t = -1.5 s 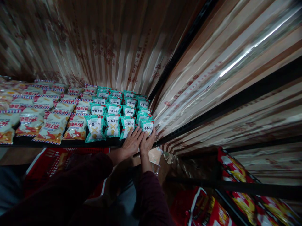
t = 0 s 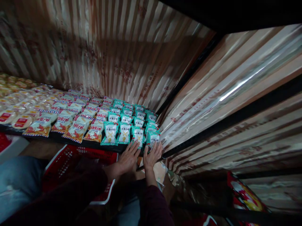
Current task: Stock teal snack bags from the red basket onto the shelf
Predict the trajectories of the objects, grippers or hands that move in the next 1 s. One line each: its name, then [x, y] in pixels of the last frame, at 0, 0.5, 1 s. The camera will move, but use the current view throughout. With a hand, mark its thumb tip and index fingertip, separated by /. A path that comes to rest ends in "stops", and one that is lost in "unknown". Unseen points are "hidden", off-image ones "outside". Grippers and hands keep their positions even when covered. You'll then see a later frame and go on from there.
left hand: [136, 159]/[140, 151] [108, 141]/[112, 132] [112, 144]/[116, 135]
right hand: [147, 147]/[156, 142] [126, 141]/[131, 134] [126, 140]/[131, 134]

